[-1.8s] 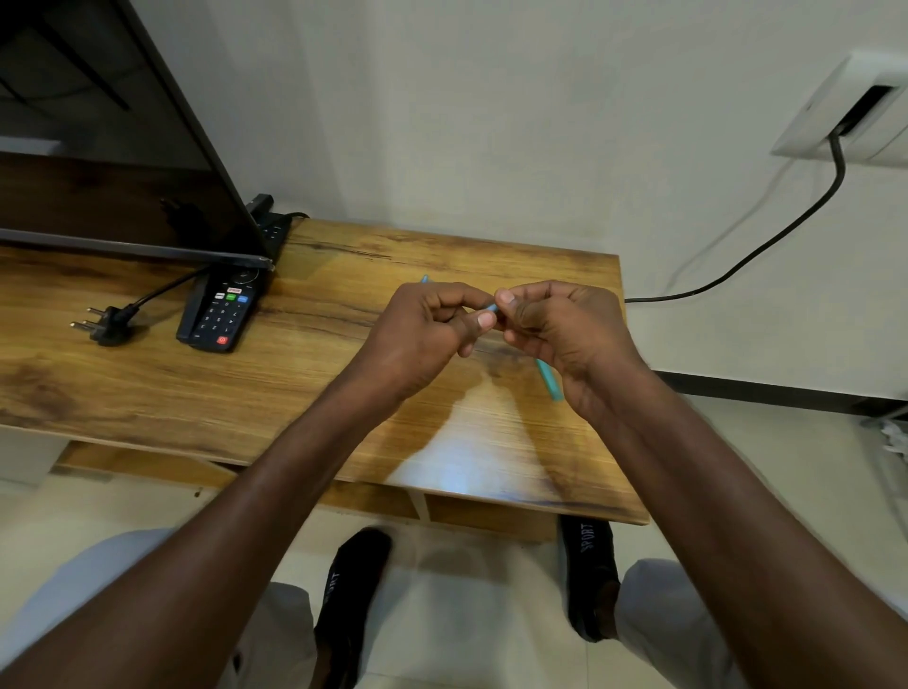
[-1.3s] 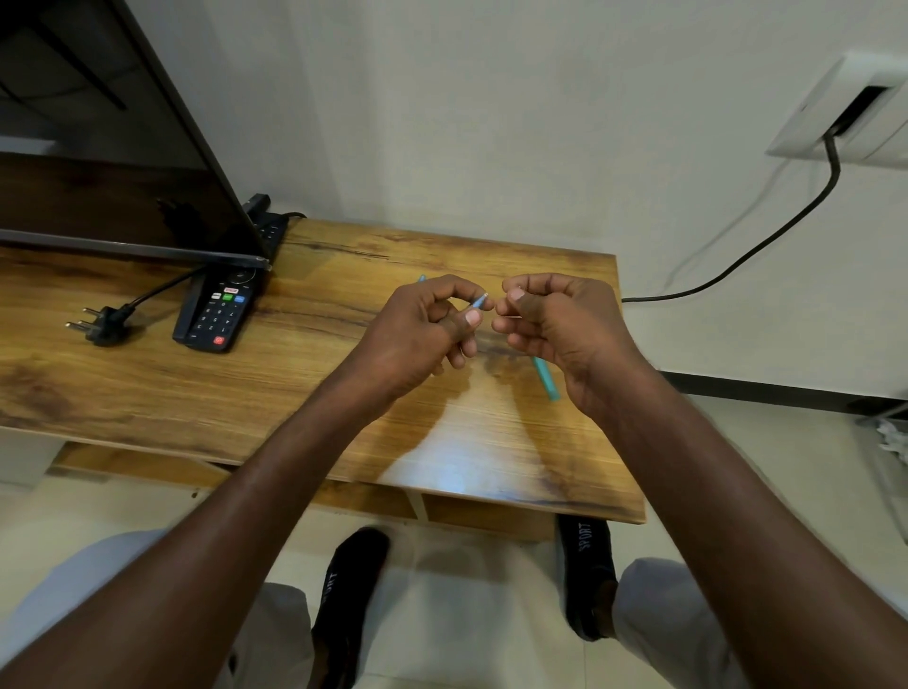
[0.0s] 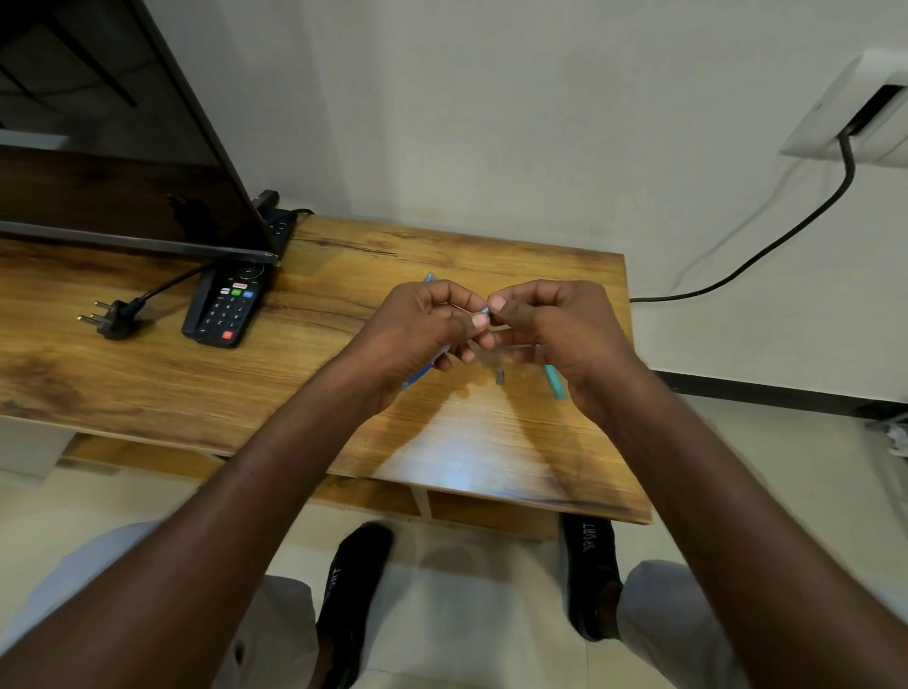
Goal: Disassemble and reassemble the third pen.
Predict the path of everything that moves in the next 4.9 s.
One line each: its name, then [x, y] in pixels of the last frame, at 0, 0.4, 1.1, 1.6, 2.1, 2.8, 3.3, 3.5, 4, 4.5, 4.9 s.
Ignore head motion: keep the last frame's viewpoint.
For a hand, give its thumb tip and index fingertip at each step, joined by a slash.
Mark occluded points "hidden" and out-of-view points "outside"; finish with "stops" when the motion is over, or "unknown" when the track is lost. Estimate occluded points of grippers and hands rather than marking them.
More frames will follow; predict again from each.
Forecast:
blue mechanical pencil: [444, 351] [441, 354] [439, 356] [469, 354] [465, 360] [449, 381] [437, 397] stops
teal lead refill tube: [555, 381] [555, 381] [555, 381] hidden hidden hidden [510, 324] [505, 318] [490, 301] [496, 300] [502, 296]
small blue refill tube cap: hidden hidden hidden hidden [538, 346] [527, 354] [501, 301] hidden hidden hidden hidden
tiny pencil eraser plug: [487, 310] [488, 313] hidden hidden [497, 364] stops
left hand: [477, 321]/[479, 316] [478, 324]/[472, 323] [471, 325]/[472, 327] [477, 351]/[466, 349] [478, 355]/[463, 342] [484, 333]/[475, 328] [486, 292]/[488, 293] [489, 287]/[486, 285] [477, 288]/[475, 297] [478, 284]/[472, 296] [484, 282]/[479, 292]
right hand: [498, 303]/[495, 309] [499, 307]/[494, 310] [508, 318]/[503, 327] [503, 346]/[503, 347] [528, 355]/[545, 347] [529, 364]/[538, 355] [503, 318]/[503, 309] [491, 309]/[491, 300] [496, 306]/[494, 304] [501, 302]/[496, 302] [503, 299]/[500, 300]

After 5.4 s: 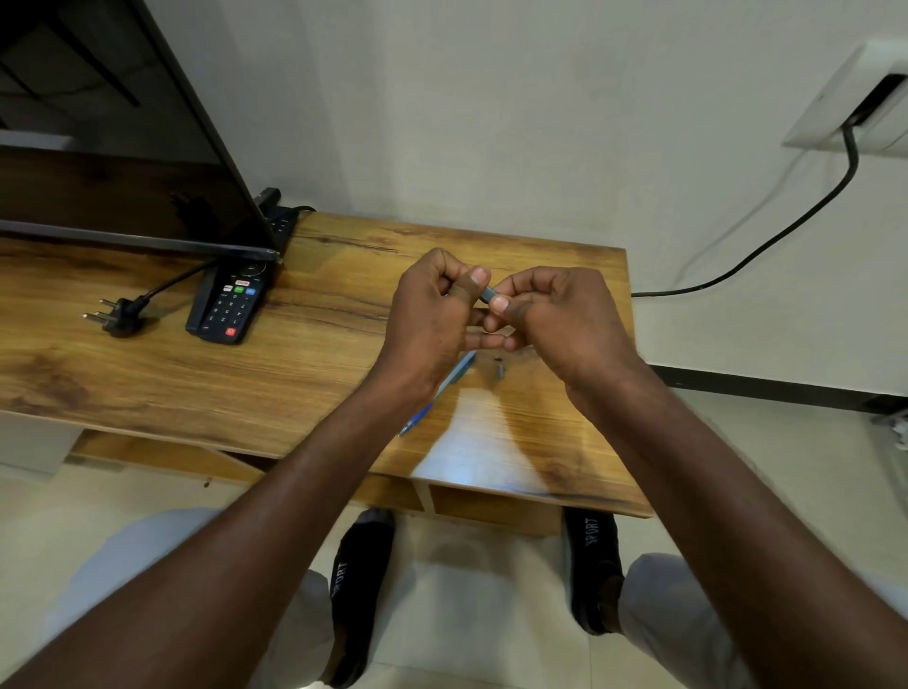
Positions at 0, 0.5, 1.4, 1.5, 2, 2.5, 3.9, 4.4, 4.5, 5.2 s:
teal lead refill tube: [492, 297] [499, 272] [535, 285] [536, 284] [540, 272] [549, 270] [527, 287] [533, 265] [531, 263] [528, 260]
small blue refill tube cap: hidden [472, 283] [477, 327] [479, 328] [487, 332] [487, 333] hidden [494, 284] stops
left hand: [479, 274]/[475, 289] [463, 271]/[471, 278] [473, 284]/[505, 298] [476, 288]/[507, 299] [491, 300]/[514, 303] [496, 311]/[514, 301] [477, 277]/[486, 282] [484, 288]/[489, 291] stops
right hand: [500, 299]/[497, 302] [510, 283]/[507, 279] [522, 287]/[524, 279] [521, 283]/[525, 275] [525, 276]/[527, 269] [533, 270]/[532, 265] [493, 296]/[493, 297] [497, 290]/[499, 274] [495, 292]/[498, 275] [495, 292]/[503, 282]

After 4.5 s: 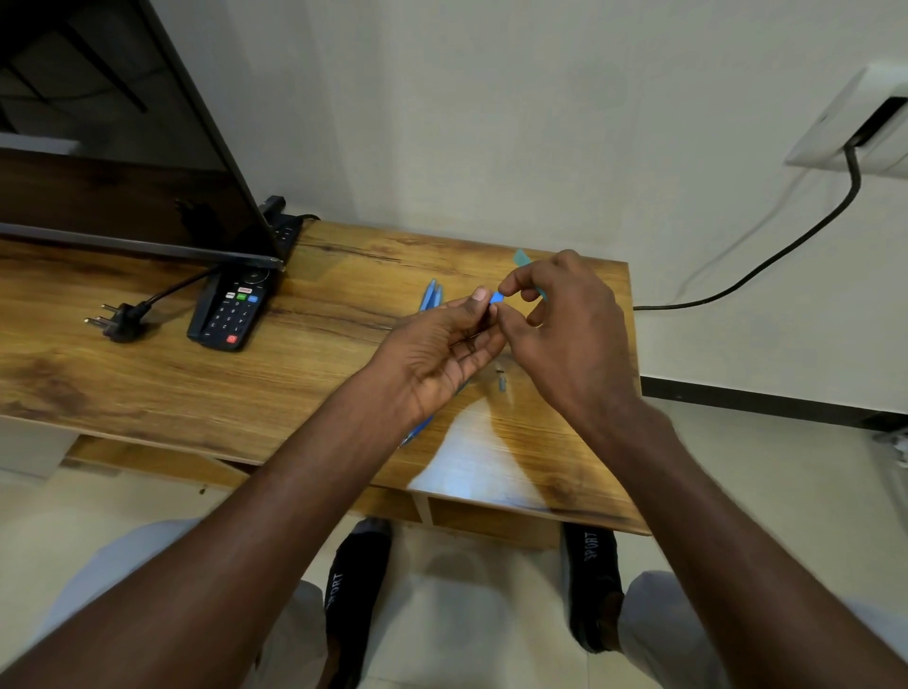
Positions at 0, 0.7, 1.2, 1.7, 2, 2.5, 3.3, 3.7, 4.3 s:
teal lead refill tube: [535, 277] [532, 273] [516, 294] [490, 310] [493, 312] [492, 313] [504, 332] [497, 318] [517, 339]
small blue refill tube cap: [497, 298] [498, 301] [469, 294] [465, 293] [467, 296] [462, 298] [481, 305] [479, 307] [489, 317]
thin pencil lead: hidden hidden hidden hidden [464, 270] hidden hidden hidden [497, 293]
left hand: [489, 301]/[492, 305] [486, 304]/[489, 305] [461, 291]/[464, 292] [458, 289]/[457, 290] [458, 294]/[456, 295] [452, 292]/[452, 294] [466, 297]/[465, 297] [466, 299]/[468, 297] [475, 307]/[478, 307]
right hand: [498, 305]/[501, 287] [498, 304]/[506, 295] [518, 300]/[495, 291] [506, 318]/[496, 299] [507, 321]/[495, 302] [508, 319]/[494, 303] [501, 311]/[496, 307] [507, 307]/[499, 308] [510, 316]/[501, 313]

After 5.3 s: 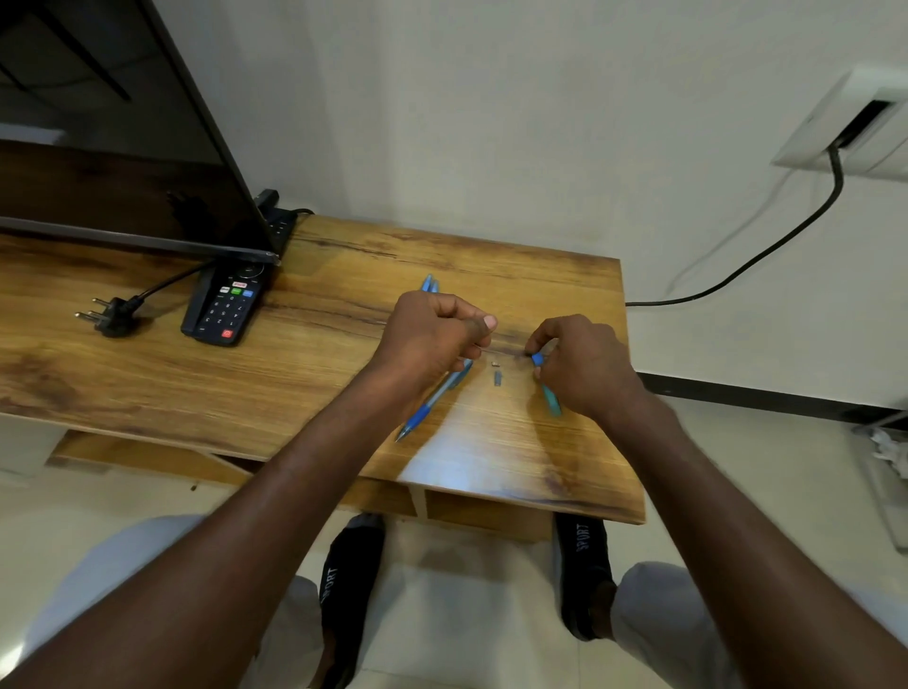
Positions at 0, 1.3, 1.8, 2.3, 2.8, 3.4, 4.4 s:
blue mechanical pencil: [436, 398] [436, 398] [462, 368] [464, 344] [484, 336] [487, 334] [482, 341]
thin pencil lead: hidden [509, 301] [508, 303] [518, 283] [528, 263] [529, 263] hidden
left hand: [488, 322]/[484, 328] [482, 347]/[457, 351] [468, 371]/[448, 364] [493, 317]/[484, 311] [502, 309]/[520, 296] [505, 309]/[523, 296] [504, 317]/[521, 305]
right hand: [542, 364]/[531, 349] [524, 284]/[522, 284] [524, 284]/[524, 285] [544, 258]/[541, 265] [549, 243]/[545, 253] [551, 242]/[547, 252] [532, 259]/[531, 267]

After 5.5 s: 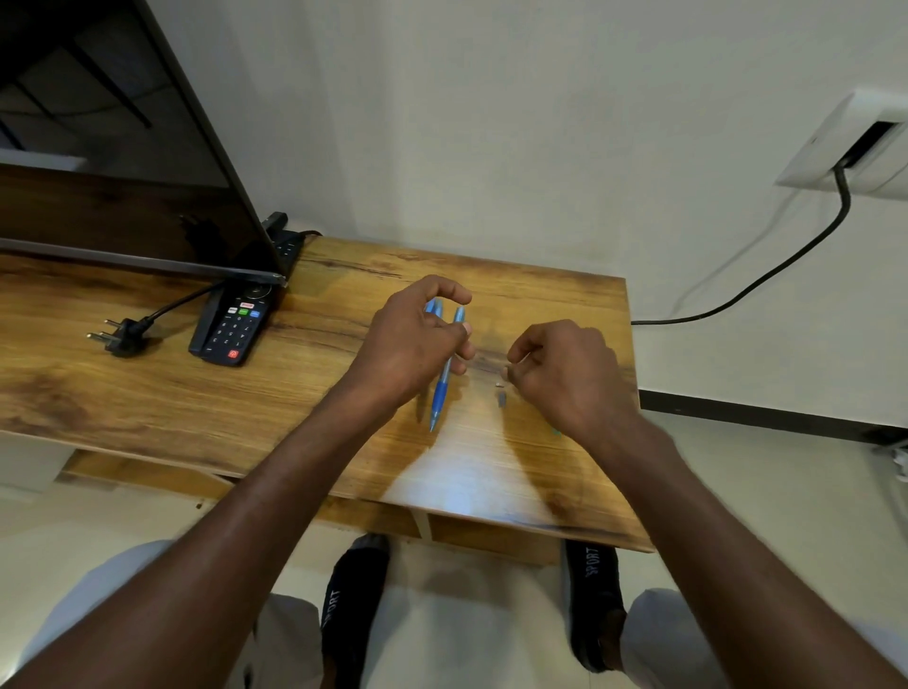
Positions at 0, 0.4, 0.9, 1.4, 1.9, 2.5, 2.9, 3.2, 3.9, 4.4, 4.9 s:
blue mechanical pencil: [447, 369] [451, 372] [455, 374] [453, 377] [461, 376] [477, 374] [471, 377] [471, 379] [475, 370] stops
tiny pencil eraser plug: [501, 385] [501, 385] [501, 385] [504, 360] [507, 335] [512, 315] [509, 322] [516, 335] [514, 315] [510, 310] [507, 304]
left hand: [466, 324]/[470, 299] [473, 330]/[480, 307] [477, 332]/[484, 309] [478, 338]/[487, 315] [487, 340]/[494, 313] [505, 341]/[502, 315] [502, 347]/[499, 313] [505, 359]/[497, 310] [501, 343]/[498, 327] [499, 338]/[495, 322] [497, 337]/[499, 301]
right hand: [504, 363]/[512, 358] [491, 393]/[504, 388] [499, 386]/[509, 386] [504, 375]/[497, 373] [519, 331]/[516, 318] [520, 312]/[521, 303] [521, 320]/[515, 318] [527, 328]/[520, 327] [524, 314]/[518, 309] [523, 311]/[514, 304] [539, 313]/[514, 292]

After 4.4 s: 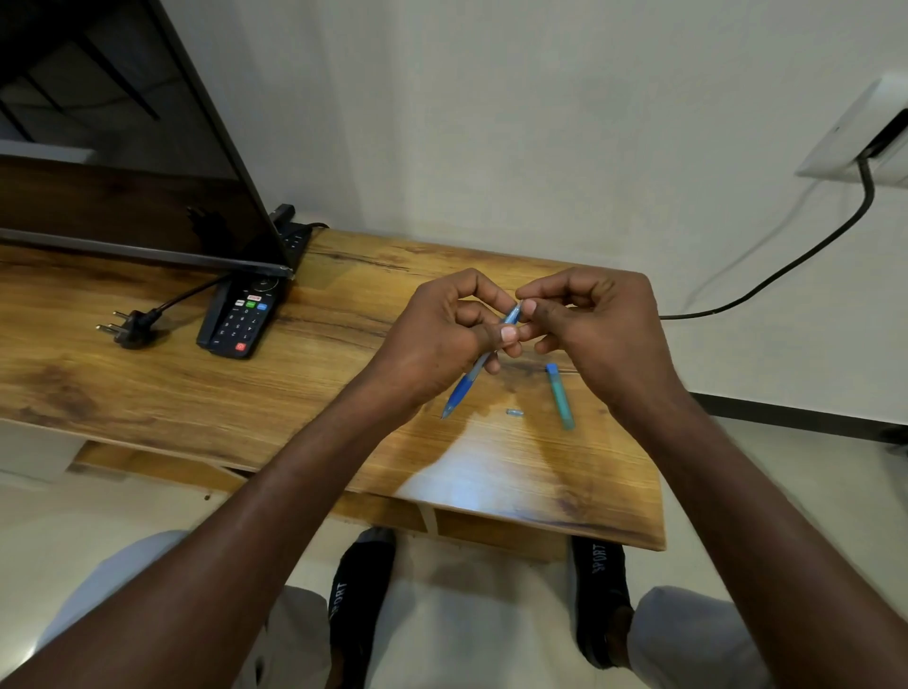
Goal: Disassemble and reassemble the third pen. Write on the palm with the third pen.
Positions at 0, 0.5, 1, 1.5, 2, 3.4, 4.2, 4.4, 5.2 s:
blue mechanical pencil: [482, 359] [484, 360] [477, 357] [483, 363] [486, 362] [517, 329] [585, 307] stops
tiny pencil eraser plug: [521, 303] [518, 297] [501, 291] [514, 303] hidden hidden hidden hidden hidden
small translucent blue pencil end cap: [514, 412] [514, 412] [518, 379] [523, 344] [529, 302] [556, 279] [642, 259] [639, 255] [630, 260]
left hand: [508, 332]/[504, 315] [507, 330]/[509, 294] [497, 317]/[505, 285] [506, 331]/[505, 320] [511, 330]/[512, 327] [503, 327]/[507, 352] [489, 342]/[505, 362] [489, 338]/[508, 363] [502, 345]/[519, 374]
right hand: [533, 304]/[524, 297] [550, 306]/[524, 285] [511, 397]/[500, 388] [535, 315]/[528, 304] [537, 304]/[536, 290] [564, 271]/[565, 265] [643, 245]/[614, 274] [638, 242]/[609, 263] [629, 246]/[599, 267]

